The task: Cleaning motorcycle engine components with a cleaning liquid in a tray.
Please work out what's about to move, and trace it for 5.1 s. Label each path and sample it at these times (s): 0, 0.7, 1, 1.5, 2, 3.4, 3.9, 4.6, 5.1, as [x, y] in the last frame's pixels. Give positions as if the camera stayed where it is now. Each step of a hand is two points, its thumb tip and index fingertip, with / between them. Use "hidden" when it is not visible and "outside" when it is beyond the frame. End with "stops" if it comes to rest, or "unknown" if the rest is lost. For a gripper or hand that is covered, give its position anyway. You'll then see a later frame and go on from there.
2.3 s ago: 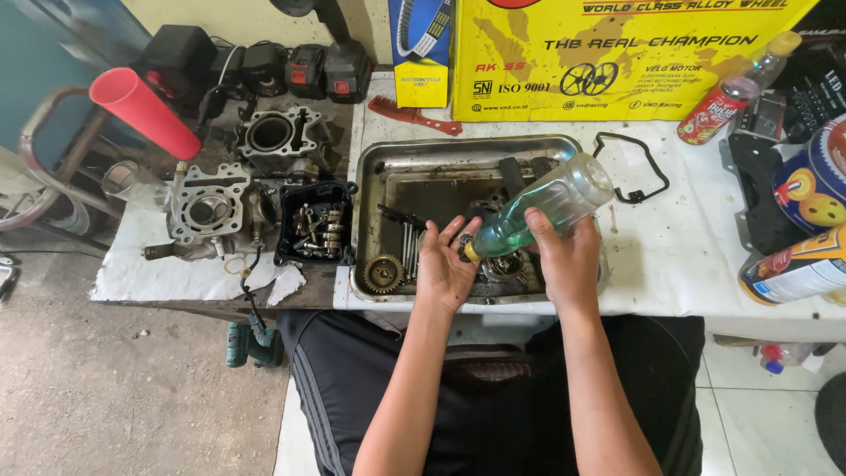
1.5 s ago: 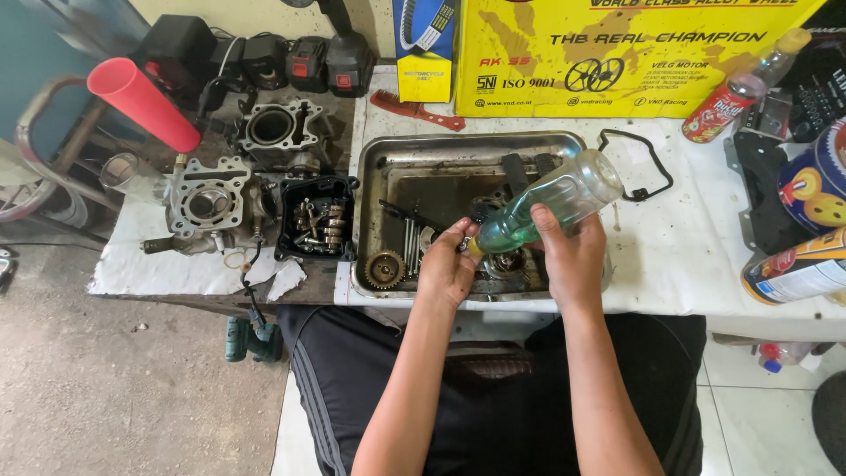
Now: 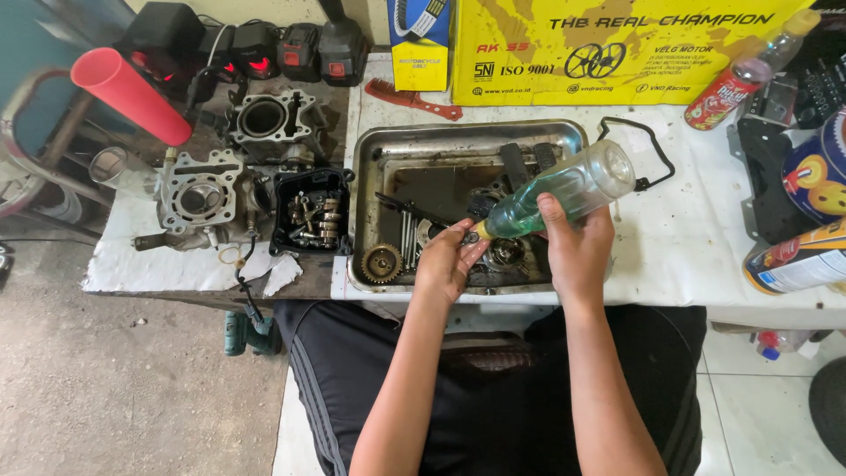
bronze-colored toothed gear: [381, 263] [381, 263] [381, 263] [381, 263] [381, 263] [381, 263] [381, 263] [387, 261] [416, 220]
left hand: [456, 226]/[467, 220] [456, 231]/[467, 217] [456, 238]/[463, 217] [458, 244]/[459, 216] [462, 234]/[460, 218] [298, 194]/[304, 184] [361, 210]/[358, 201] [369, 242]/[376, 233] [403, 217]/[396, 215]
right hand: [536, 199]/[564, 183] [544, 195]/[569, 179] [531, 199]/[560, 180] [528, 196]/[555, 181] [544, 183]/[570, 177] [580, 187]/[564, 199] [584, 185]/[566, 198] [588, 183]/[568, 205] [582, 185]/[573, 196]

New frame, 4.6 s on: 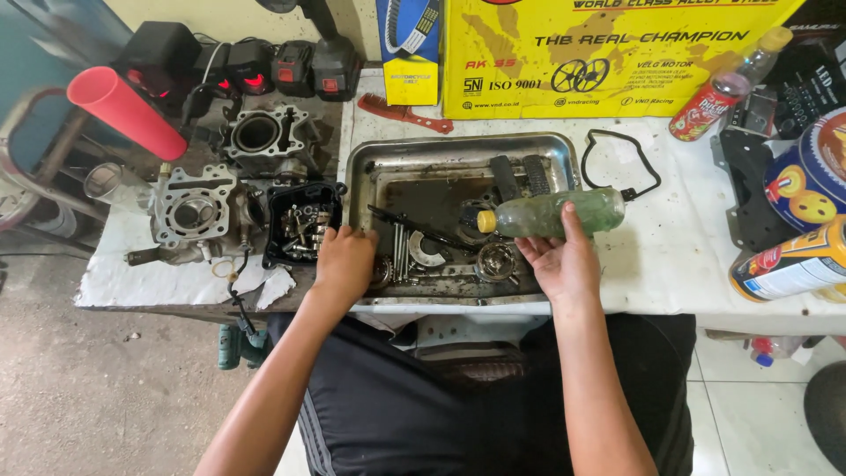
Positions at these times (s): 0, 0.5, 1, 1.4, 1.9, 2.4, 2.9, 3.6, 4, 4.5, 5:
bronze-colored toothed gear: [381, 272] [409, 232] [454, 230] [457, 228] [461, 232] [457, 232] [456, 233] [458, 240] [457, 243] [446, 238] [444, 237]
left hand: [363, 255]/[370, 245] [395, 229]/[388, 228] [443, 223]/[436, 228] [439, 215]/[434, 229] [445, 223]/[442, 221] [440, 238]/[441, 213] [439, 242]/[445, 213] [444, 242]/[454, 213] [443, 246]/[454, 213] [434, 249]/[441, 210] [431, 228]/[428, 225]
right hand: [575, 194]/[557, 215] [569, 195]/[561, 206] [549, 197]/[582, 190] [534, 205]/[567, 191] [527, 210]/[559, 191] [522, 209]/[550, 192] [540, 196]/[569, 185] [545, 197]/[574, 185] [531, 202]/[560, 189] [516, 207]/[540, 195] [527, 199]/[554, 184]

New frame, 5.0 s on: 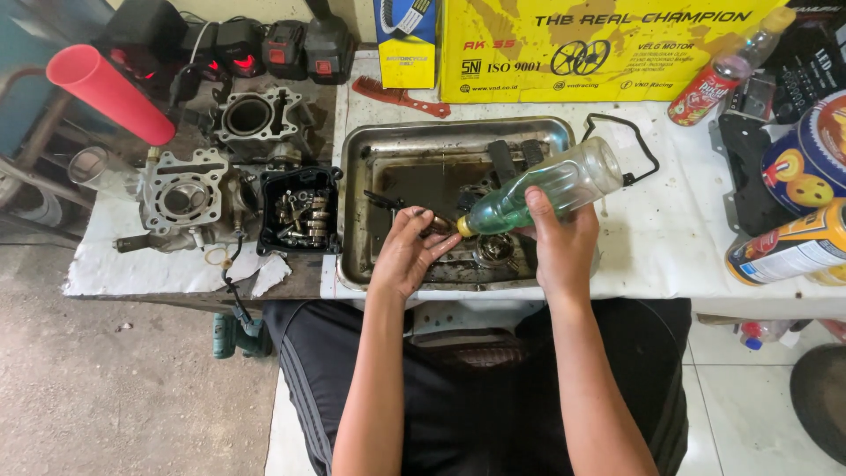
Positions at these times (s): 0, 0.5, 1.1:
left hand: [426, 214]/[422, 212] [419, 210]/[423, 219] [428, 220]/[438, 222]

